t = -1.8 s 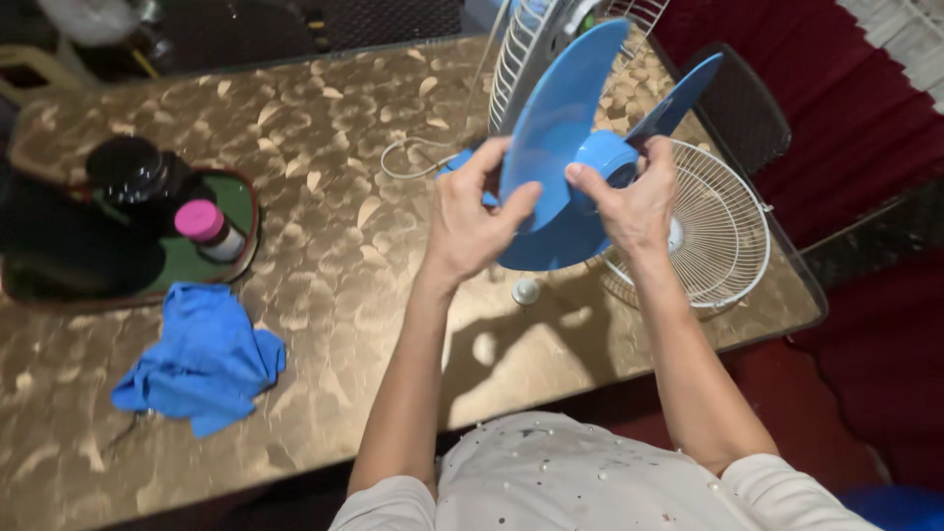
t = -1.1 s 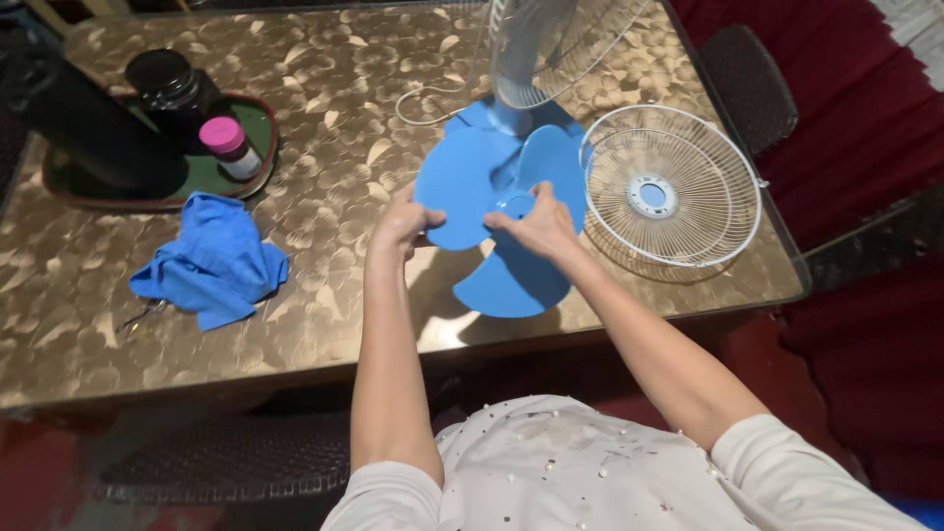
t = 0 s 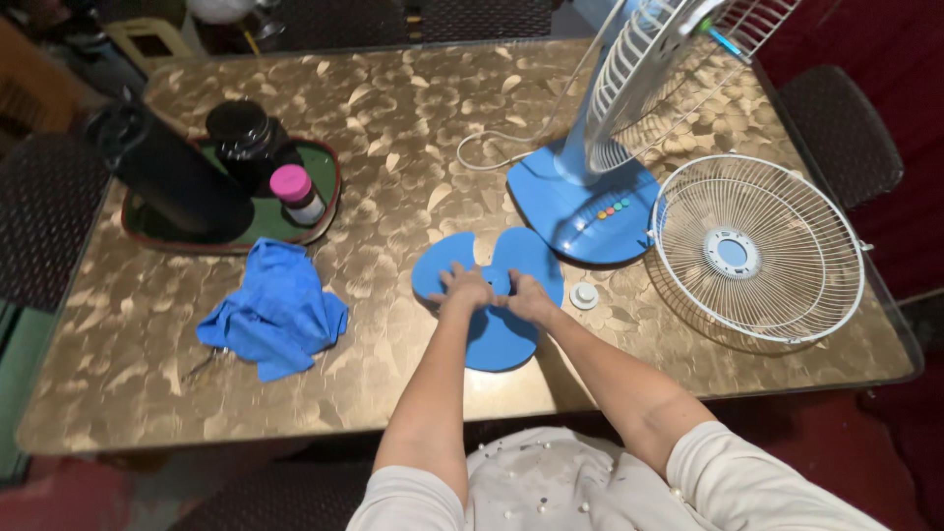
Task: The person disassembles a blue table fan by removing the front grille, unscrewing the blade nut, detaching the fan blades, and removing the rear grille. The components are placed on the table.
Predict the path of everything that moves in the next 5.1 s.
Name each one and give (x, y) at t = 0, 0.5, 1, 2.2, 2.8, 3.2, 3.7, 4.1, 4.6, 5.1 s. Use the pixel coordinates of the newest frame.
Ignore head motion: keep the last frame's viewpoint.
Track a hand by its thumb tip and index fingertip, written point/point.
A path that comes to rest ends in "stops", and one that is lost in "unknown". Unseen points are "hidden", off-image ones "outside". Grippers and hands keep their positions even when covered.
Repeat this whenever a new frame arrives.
white wire rear grille with open hub: (681, 44) (681, 44) (681, 44) (695, 16) stops
left hand: (497, 304)/(473, 270) (568, 248)/(566, 232) (705, 110)/(711, 74) (618, 28)/outside (616, 21)/outside (617, 21)/outside (615, 25)/outside (617, 21)/outside (620, 18)/outside (626, 17)/outside
right hand: (495, 302)/(503, 281) (594, 246)/(582, 236) (748, 63)/(767, 26) (696, 17)/(712, 23) (683, 27)/(707, 31) (692, 34)/outside outside/(710, 4) outside/(711, 0) (678, 39)/outside (703, 8)/(705, 14)

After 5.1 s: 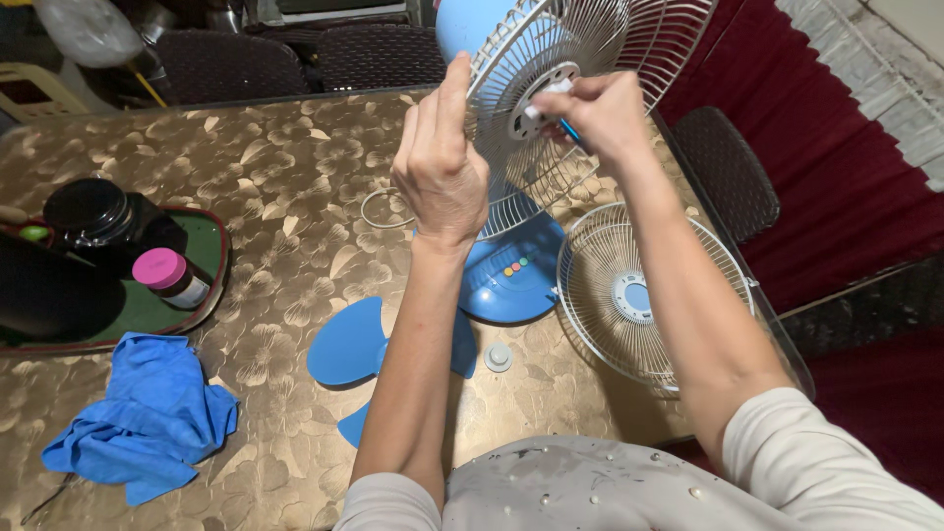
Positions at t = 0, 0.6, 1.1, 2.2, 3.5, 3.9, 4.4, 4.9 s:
left hand: (450, 123)/(460, 52) (448, 122)/(463, 50) (443, 123)/(457, 53) (420, 172)/(423, 108) (420, 165)/(425, 110) (419, 155)/(421, 110) (420, 164)/(426, 109) (420, 162)/(425, 107)
right hand: (540, 100)/(547, 101) (543, 143)/(550, 134) (525, 121)/(549, 110) (529, 91)/(552, 99) (547, 100)/(575, 82) (536, 103)/(551, 96) (553, 94)/(557, 94) (539, 149)/(540, 160)

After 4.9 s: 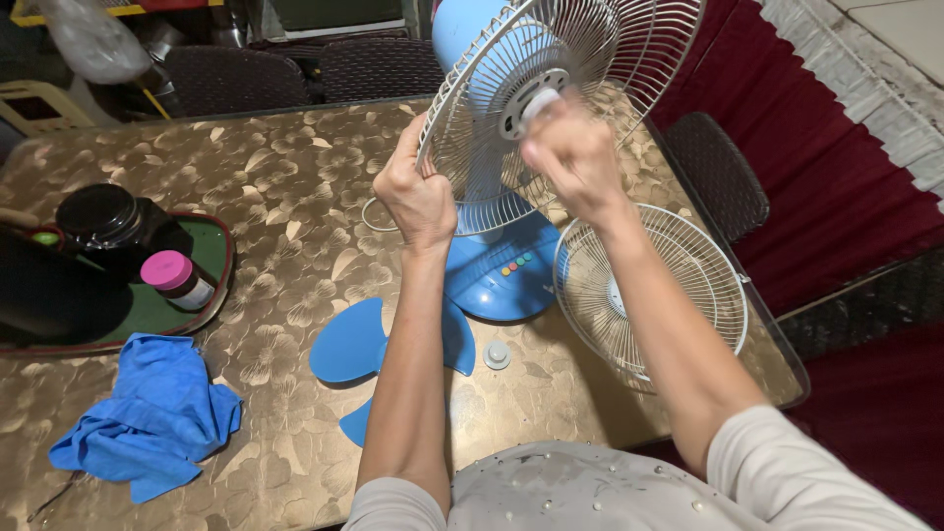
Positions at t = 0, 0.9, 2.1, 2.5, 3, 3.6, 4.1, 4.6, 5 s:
white plastic lock ring: (540, 106) (591, 177) (486, 406) (485, 396) stops
white wire rear grille with open hub: (533, 105) (531, 105) (535, 105) (535, 105) (535, 105) (539, 107) (552, 123) (568, 165) (560, 214)
left hand: (419, 161)/(424, 107) (410, 161)/(417, 110) (471, 383)/(478, 383) (439, 292)/(443, 276) (463, 201)/(409, 125) (438, 174)/(435, 138) (444, 185)/(443, 155) (444, 217)/(447, 188) (419, 261)/(426, 237)
right hand: (533, 148)/(534, 158) (590, 179)/(588, 161) (490, 429)/(490, 406) (492, 351)/(495, 340) (638, 130)/(643, 115) (669, 66)/(673, 63) (686, 80)/(678, 85) (721, 134)/(715, 137) (729, 193)/(724, 198)

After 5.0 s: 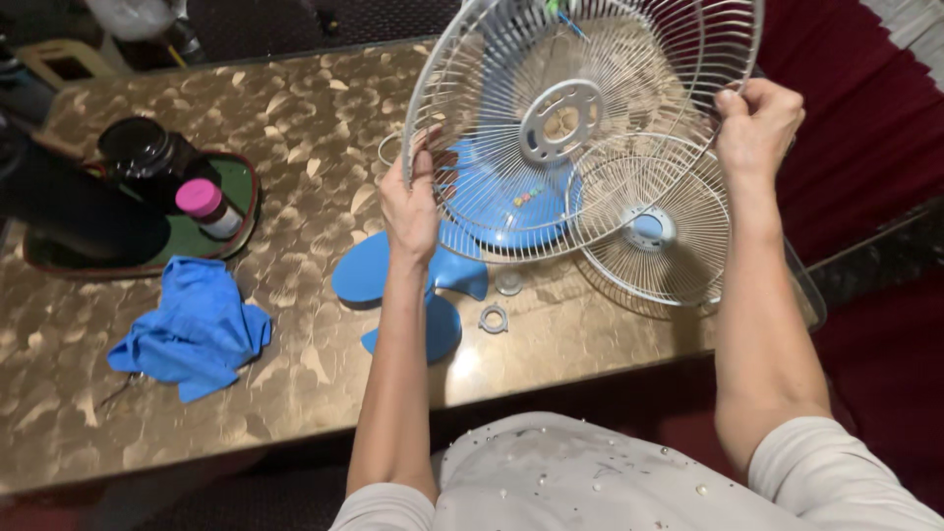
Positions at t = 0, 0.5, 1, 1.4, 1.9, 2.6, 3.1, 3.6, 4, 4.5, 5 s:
white wire rear grille with open hub: (562, 121) (483, 212) (361, 258) (310, 313) (315, 291) (350, 195) (339, 171) stops
left hand: (425, 151)/(432, 132) (358, 261)/(377, 247) (272, 341)/(287, 328) (229, 385)/(248, 376) (205, 345)/(229, 334) (347, 215)/(317, 192) (381, 227)/(388, 209) (370, 214)/(359, 198) (376, 224)/(363, 222) (345, 220)/(339, 218) (322, 214)/(301, 184)
right hand: (728, 96)/(722, 102) (622, 170)/(620, 162) (470, 293)/(473, 280) (401, 334)/(398, 319) (406, 312)/(400, 306) (427, 211)/(420, 209) (403, 188)/(398, 185) (381, 228)/(363, 189) (384, 232)/(388, 226) (379, 223)/(386, 221) (414, 192)/(435, 172)

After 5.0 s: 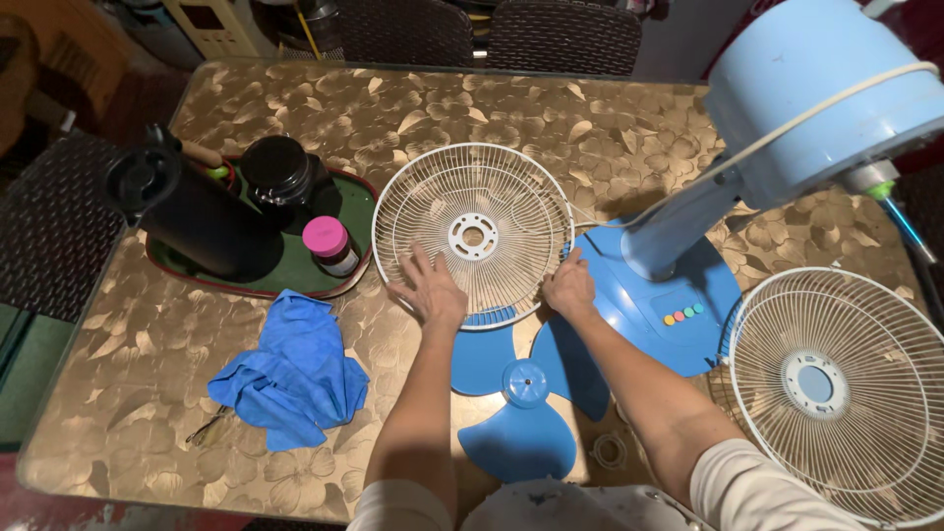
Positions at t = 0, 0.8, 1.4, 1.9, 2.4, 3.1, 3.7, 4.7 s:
white wire rear grille with open hub: (474, 236) (482, 230) (512, 260) (603, 375) (764, 421) outside outside (927, 206)
left hand: (448, 294)/(432, 253) (407, 275)/(361, 268) (377, 300)/(385, 281) (435, 444)/(446, 405) (558, 477)/(558, 438) (791, 388)/(775, 337) (773, 333)/(772, 291) (741, 272)/(736, 235)
right hand: (546, 275)/(576, 256) (578, 267)/(592, 233) (651, 326)/(677, 277) (794, 420)/(816, 362) outside outside (914, 339)/outside (857, 277)/(895, 232)

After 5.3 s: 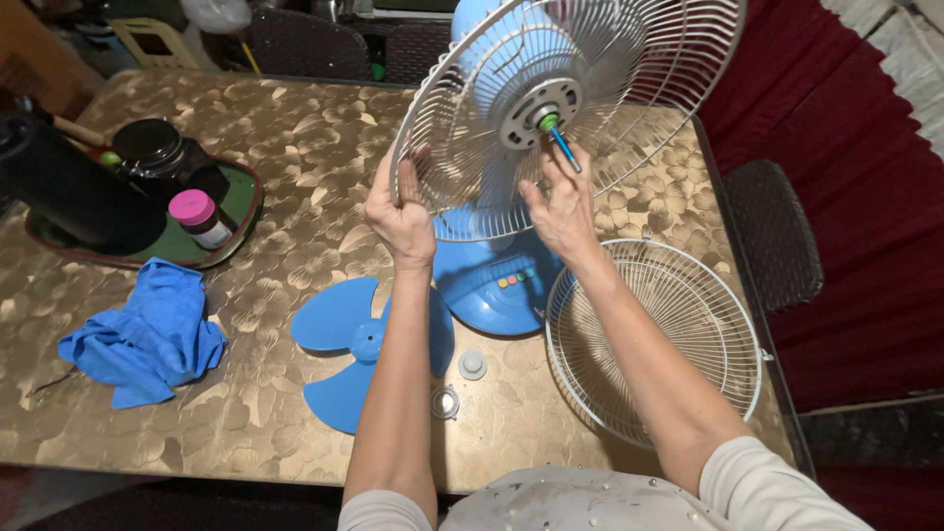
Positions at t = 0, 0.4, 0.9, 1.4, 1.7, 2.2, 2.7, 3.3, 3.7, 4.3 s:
white plastic lock ring: (444, 403) (444, 403) (444, 403) (444, 403) (444, 403) (444, 403) (444, 403) (440, 394) (447, 367) (558, 234)
white wire rear grille with open hub: (541, 114) (538, 118) (540, 116) (548, 118) (537, 121) (522, 124) (512, 132) (490, 141) (509, 121) (519, 116)
left hand: (406, 160)/(405, 137) (417, 167)/(418, 138) (414, 167)/(414, 136) (444, 169)/(385, 90) (416, 160)/(420, 104) (413, 161)/(417, 105) (420, 156)/(419, 102) (415, 168)/(414, 99) (420, 164)/(420, 105) (414, 157)/(412, 94)
right hand: (524, 188)/(542, 161) (517, 161)/(548, 151) (520, 159)/(556, 150) (525, 158)/(547, 156) (525, 156)/(554, 147) (520, 198)/(531, 174) (463, 331)/(451, 322) (429, 425)/(434, 406) (438, 385)/(452, 372) (524, 270)/(547, 203)

